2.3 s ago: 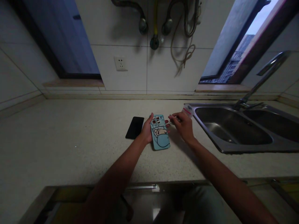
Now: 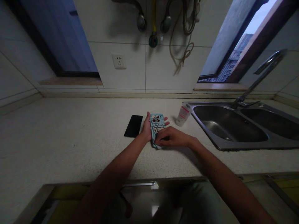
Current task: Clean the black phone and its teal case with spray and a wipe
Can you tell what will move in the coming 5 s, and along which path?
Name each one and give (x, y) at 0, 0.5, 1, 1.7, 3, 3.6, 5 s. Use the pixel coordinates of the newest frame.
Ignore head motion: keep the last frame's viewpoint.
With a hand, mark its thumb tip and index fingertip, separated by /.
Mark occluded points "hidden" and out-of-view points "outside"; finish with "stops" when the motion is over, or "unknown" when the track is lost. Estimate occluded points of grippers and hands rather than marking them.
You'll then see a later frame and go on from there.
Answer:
teal cartoon phone case: (159, 130) (159, 131) (159, 128) (160, 133) (159, 133) (158, 131) (153, 127)
small white wipe: (158, 146) (161, 122) (153, 148) (157, 121) (153, 135) (153, 134) (162, 137)
left hand: (148, 113)/(163, 115) (151, 113)/(165, 114) (149, 113)/(163, 116) (153, 115)/(164, 118) (150, 114)/(164, 119) (152, 116)/(162, 116) (142, 116)/(152, 114)
right hand: (158, 143)/(156, 145) (161, 125)/(158, 125) (156, 149)/(152, 151) (162, 124)/(157, 121) (158, 138)/(153, 140) (158, 137)/(152, 136) (162, 141)/(159, 141)

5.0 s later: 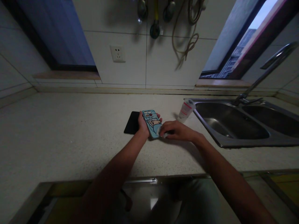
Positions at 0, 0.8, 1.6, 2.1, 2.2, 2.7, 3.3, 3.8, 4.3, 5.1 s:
teal cartoon phone case: (153, 124) (151, 123) (155, 123) (156, 124) (156, 124) (168, 125) (171, 127) (166, 124) stops
black phone with white back: (133, 123) (133, 123) (133, 123) (133, 123) (133, 123) (133, 123) (133, 123) (137, 124) (143, 119) (150, 122)
small white wipe: (164, 134) (156, 135) (168, 123) (166, 116) (168, 115) hidden hidden hidden hidden (168, 115)
left hand: (142, 112)/(153, 110) (139, 112)/(151, 111) (143, 113)/(155, 109) (144, 109)/(156, 110) (145, 108)/(157, 111) (161, 113)/(155, 109) (158, 118)/(157, 115) (143, 120)/(136, 115) (147, 110)/(144, 112) (140, 108)/(153, 113)
right hand: (163, 138)/(160, 138) (161, 139)/(157, 137) (173, 125)/(170, 124) (171, 116)/(168, 118) (173, 115)/(170, 117) (169, 114)/(169, 115) (166, 125)/(166, 125) (166, 125)/(166, 125) (165, 128)/(164, 127) (168, 117)/(168, 110)

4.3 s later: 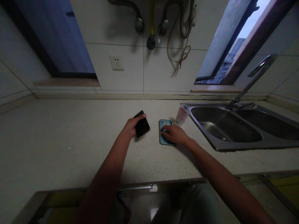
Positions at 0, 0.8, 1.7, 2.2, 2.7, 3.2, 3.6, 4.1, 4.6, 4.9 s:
black phone with white back: (141, 124) (148, 127) (147, 126) (147, 126) (147, 128) stops
small white wipe: hidden (165, 120) (147, 122) (143, 135) (147, 123) (148, 115) (146, 120) (142, 140) (148, 115) (149, 114)
left hand: (145, 116)/(142, 117) (138, 113)/(151, 118) (139, 115)/(153, 117) (138, 115)/(151, 117) (138, 115)/(151, 117) stops
right hand: (162, 133)/(161, 132) (165, 122)/(165, 115) (146, 136)/(136, 129) (146, 144)/(141, 133) (150, 127)/(147, 127) (152, 121)/(148, 118) (146, 130)/(142, 126) (144, 141)/(149, 142) (149, 125)/(147, 119) (149, 126)/(147, 117)

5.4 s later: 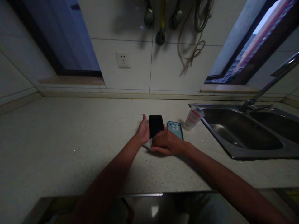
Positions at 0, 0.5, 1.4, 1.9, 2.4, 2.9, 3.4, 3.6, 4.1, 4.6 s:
black phone with white back: (156, 130) (158, 131) (155, 130) (155, 129) (158, 131) (156, 129) (157, 132) (157, 131) (159, 138) (159, 139)
small white wipe: (148, 145) (156, 127) (159, 116) (158, 118) (159, 122) (156, 150) (166, 132) (165, 129) (166, 126) (156, 122)
left hand: (145, 115)/(161, 118) (146, 115)/(162, 118) (153, 116)/(160, 119) (148, 114)/(156, 120) (148, 114)/(161, 117) (149, 114)/(158, 119) (164, 122)/(164, 121) (164, 124)/(163, 123) (160, 123)/(167, 127) (151, 115)/(165, 123)
right hand: (151, 151)/(155, 151) (159, 128)/(159, 130) (161, 122)/(161, 119) (159, 125)/(162, 125) (162, 123)/(161, 124) (158, 150)/(157, 151) (163, 120)/(164, 120) (162, 121)/(163, 121) (166, 119)/(165, 120) (160, 127)/(154, 122)

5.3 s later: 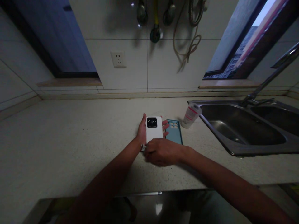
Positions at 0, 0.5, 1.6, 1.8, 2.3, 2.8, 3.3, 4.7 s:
black phone with white back: (154, 133) (154, 135) (152, 132) (151, 132) (149, 129) (149, 131) (154, 134) (145, 128)
small white wipe: (144, 148) (156, 120) (161, 143) (161, 143) (159, 139) (157, 134) (158, 123) (149, 133)
left hand: (145, 114)/(161, 117) (147, 113)/(161, 120) (142, 114)/(156, 116) (140, 114)/(154, 115) (138, 116)/(151, 114) (137, 117)/(151, 114) (144, 117)/(155, 118) (130, 115)/(143, 115)
right hand: (149, 160)/(151, 162) (155, 132)/(152, 132) (160, 147)/(163, 144) (159, 146)/(161, 143) (148, 152)/(150, 150) (157, 136)/(157, 136) (159, 124)/(157, 123) (152, 145)/(147, 142)

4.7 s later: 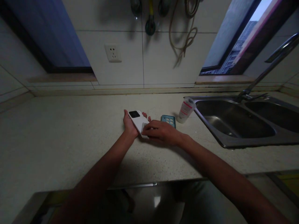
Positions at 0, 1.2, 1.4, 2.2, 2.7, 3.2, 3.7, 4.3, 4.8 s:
teal cartoon phone case: (169, 124) (169, 124) (169, 124) (162, 129) (156, 124) (148, 125) (139, 127) (143, 125) (142, 125)
black phone with white back: (141, 123) (150, 119) (151, 122) (150, 124) (150, 124) (150, 123) (147, 126) stops
small white wipe: (144, 128) (172, 115) hidden hidden hidden hidden hidden hidden hidden
left hand: (126, 110)/(139, 110) (150, 116)/(148, 115) (152, 118)/(150, 117) (152, 120)/(150, 119) (151, 119)/(149, 117) (151, 122)/(147, 115) (144, 111)/(144, 112) (144, 110)/(142, 113) (143, 112)/(141, 115)
right hand: (147, 139)/(143, 136) (170, 114)/(172, 114) (171, 124)/(175, 122) (162, 121)/(162, 121) (158, 120)/(158, 119) (156, 119)/(156, 117) (153, 123)/(151, 118) (148, 136)/(148, 127) (150, 137)/(148, 131)

